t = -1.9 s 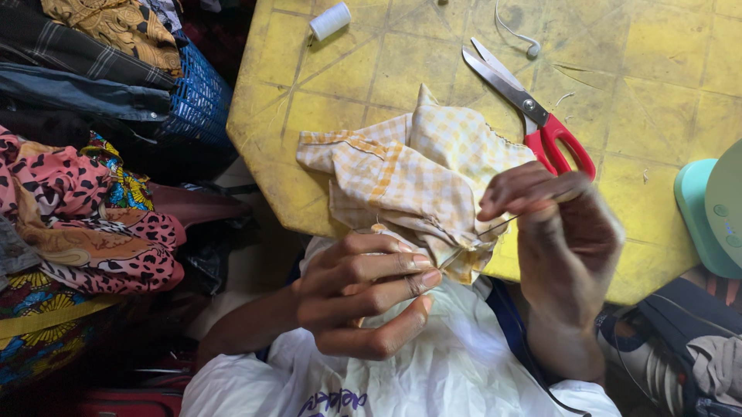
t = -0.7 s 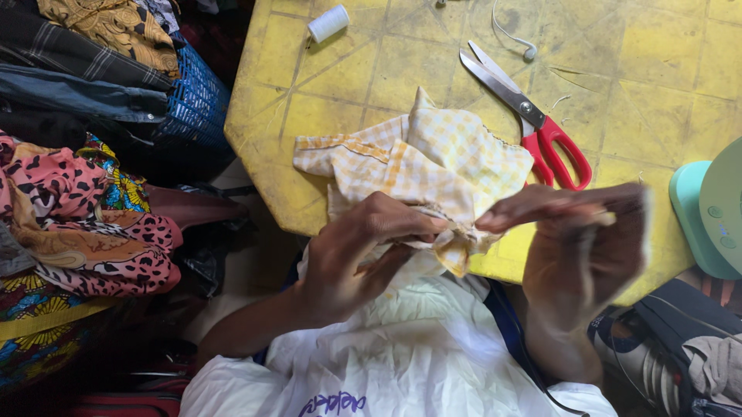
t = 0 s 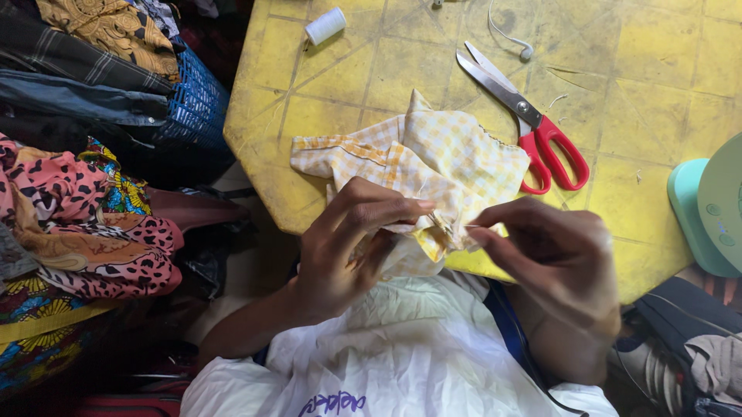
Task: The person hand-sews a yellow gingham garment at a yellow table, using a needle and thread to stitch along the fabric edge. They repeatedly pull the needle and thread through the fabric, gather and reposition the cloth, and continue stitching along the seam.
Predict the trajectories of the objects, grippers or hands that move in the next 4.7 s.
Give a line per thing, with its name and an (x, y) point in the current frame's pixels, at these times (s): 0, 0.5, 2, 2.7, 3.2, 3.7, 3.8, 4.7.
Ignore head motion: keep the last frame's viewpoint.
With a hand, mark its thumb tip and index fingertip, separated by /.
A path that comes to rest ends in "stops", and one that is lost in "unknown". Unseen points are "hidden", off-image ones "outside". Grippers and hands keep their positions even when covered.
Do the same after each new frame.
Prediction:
sewing needle with white thread: (549, 229) (533, 229) hidden hidden hidden (470, 293) (450, 289) hidden
left hand: (406, 232)/(413, 203) (413, 228)/(429, 197) (415, 224)/(407, 206) (411, 230)/(417, 201) (409, 236)/(422, 203) (410, 234)/(411, 210) (404, 230)/(406, 208) (412, 236)/(412, 237)
right hand: (482, 240)/(484, 221) (555, 188)/(548, 184) (455, 233)/(459, 223) (445, 244)/(458, 211) (452, 236)/(443, 212) outside/(555, 416) outside/(548, 406) (486, 225)/(476, 188)

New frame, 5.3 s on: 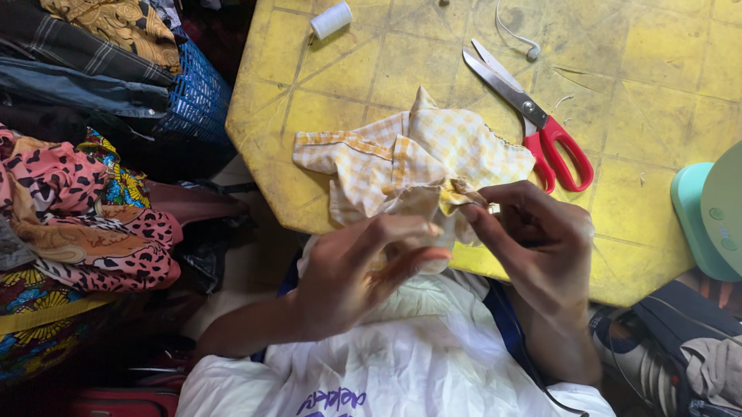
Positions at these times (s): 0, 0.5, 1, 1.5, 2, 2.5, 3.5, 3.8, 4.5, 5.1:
yellow gingham garment: (417, 168) (424, 177) (421, 176) (424, 194) (424, 197) (425, 187) (440, 193) (424, 223) (419, 217) (408, 212)
left hand: (435, 268)/(417, 228) (398, 188)/(371, 135) (394, 181)/(388, 134) (381, 174)/(387, 122) (380, 173)/(393, 123) (426, 215)/(390, 170) (400, 193)/(414, 178) (398, 190)/(407, 166) (400, 219)/(407, 176) (374, 149)/(390, 111)
right hand: (473, 214)/(478, 202) (502, 205)/(478, 188) (452, 245)/(450, 214) (613, 220)/(550, 197) (608, 234)/(581, 206) (456, 212)/(455, 189) (509, 203)/(530, 206) (504, 197)/(513, 205) (500, 174)/(510, 176) (493, 171)/(506, 184)

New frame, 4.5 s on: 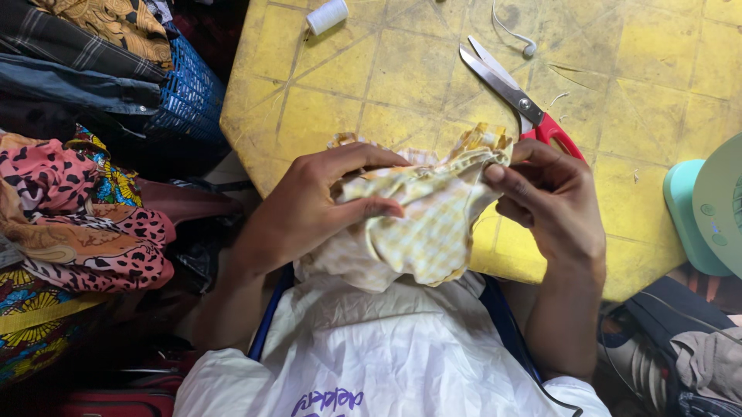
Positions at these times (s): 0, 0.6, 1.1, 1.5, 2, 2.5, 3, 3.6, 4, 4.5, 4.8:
yellow gingham garment: (415, 214) (405, 209) (413, 205) (423, 205) (430, 205) (418, 208) (431, 207) (395, 204) (416, 215) (405, 219) (407, 221)
left hand: (396, 216)/(403, 173) (370, 145)/(386, 106) (384, 157)/(375, 131) (396, 179)/(385, 134) (412, 187)/(411, 147) (396, 164)/(390, 156) (404, 242)/(421, 172) (336, 140)/(378, 108) (441, 150)/(432, 119) (460, 152)/(446, 146) (445, 172)/(439, 150)
right hand: (497, 170)/(507, 173) (490, 168)/(503, 181) (502, 157)/(509, 162) (516, 143)/(521, 151) (514, 146)/(519, 154) (507, 153)/(512, 153) (520, 139)/(520, 143) (524, 150)/(515, 162) (532, 144)/(510, 160) (523, 172)/(500, 154) (482, 179)/(486, 169)

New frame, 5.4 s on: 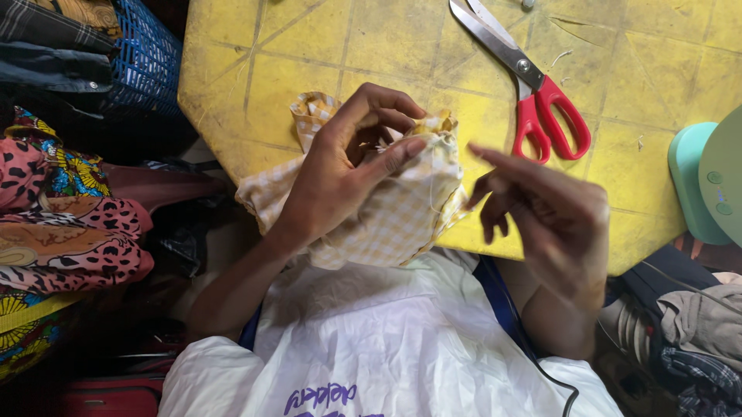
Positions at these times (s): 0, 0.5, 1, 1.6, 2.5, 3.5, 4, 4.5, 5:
yellow gingham garment: (383, 206) (382, 207) (381, 207) (379, 208) (379, 209) (381, 208) (381, 207) (385, 208) (343, 165)
sewing needle with white thread: (450, 159) (438, 172) (437, 171) (440, 172) (436, 173) (436, 172) (445, 179) (433, 173) (435, 167)
left hand: (420, 149)/(414, 117) (427, 157)/(416, 115) (421, 148)/(410, 115) (419, 155)/(403, 114) (420, 157)/(407, 120) (415, 166)/(385, 104) (409, 162)/(388, 103) (413, 173)/(398, 112) (439, 233)/(449, 201)
right hand: (495, 191)/(479, 151) (457, 184)/(445, 172) (450, 184)/(444, 172) (444, 190)/(460, 181) (443, 193)/(444, 184) (446, 192)/(441, 182) (455, 196)/(447, 191) (445, 194)/(438, 180) (458, 192)/(448, 185)

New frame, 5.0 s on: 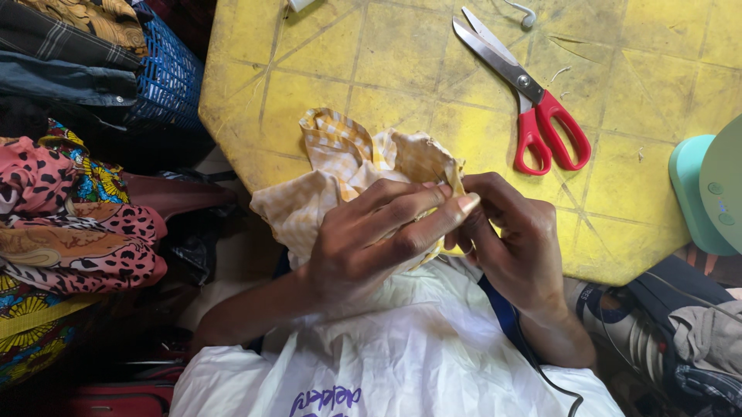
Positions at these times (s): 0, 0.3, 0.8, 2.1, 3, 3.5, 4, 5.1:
yellow gingham garment: (354, 174) (352, 174) (357, 174) (379, 188) (396, 207) (423, 132) (406, 120) (390, 114)
sewing needle with white thread: (440, 178) (441, 174) (444, 167) (585, 108) hidden hidden hidden (417, 195)
left hand: (444, 240)/(453, 208) (461, 241)/(462, 215) (452, 237)/(460, 225) (426, 209)/(427, 181) (406, 204)/(406, 151) (388, 89)/(405, 80) (374, 174)/(347, 134) (391, 195)/(391, 157)
right hand: (463, 202)/(453, 196) (456, 225)/(448, 194) (496, 153)/(483, 133) (595, 100)/(601, 89) (471, 190)/(475, 171) (505, 163)/(528, 150) (452, 233)/(437, 208) (434, 217)/(423, 181)

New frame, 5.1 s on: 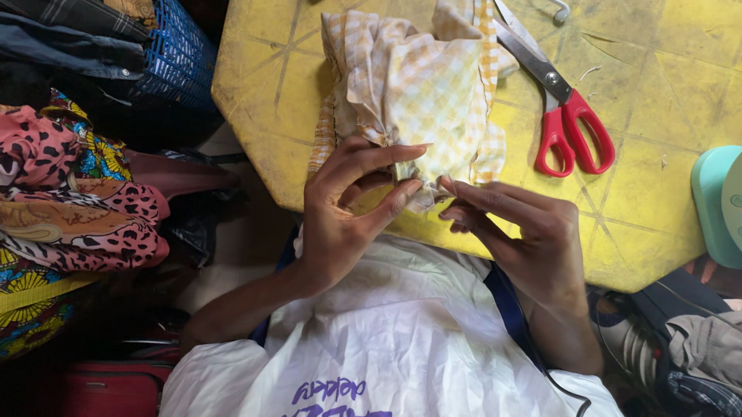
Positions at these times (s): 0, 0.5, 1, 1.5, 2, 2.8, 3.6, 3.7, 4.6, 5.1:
yellow gingham garment: (417, 104) (409, 94) (409, 97) (409, 93) (411, 91) (413, 98) (412, 101) (413, 100) (425, 108) (437, 120)
sewing needle with white thread: (438, 191) (438, 193) (435, 195) (484, 185) (452, 225) (429, 190) (428, 189) (429, 188) hidden hidden
left hand: (412, 190)/(416, 149) (414, 193)/(412, 138) (415, 196)/(415, 147) (412, 185)/(406, 140) (412, 180)/(408, 132) (419, 197)/(417, 146) (417, 197)/(418, 151) (420, 197)/(423, 157) (444, 206)/(435, 187) (450, 175)/(423, 177)
right hand: (454, 215)/(445, 177) (471, 211)/(449, 184) (467, 222)/(446, 192) (494, 196)/(496, 170) (493, 227)/(471, 228) (448, 213)/(436, 177) (445, 214)/(437, 181) (442, 214)/(435, 181) (471, 204)/(441, 166) (502, 193)/(513, 155)

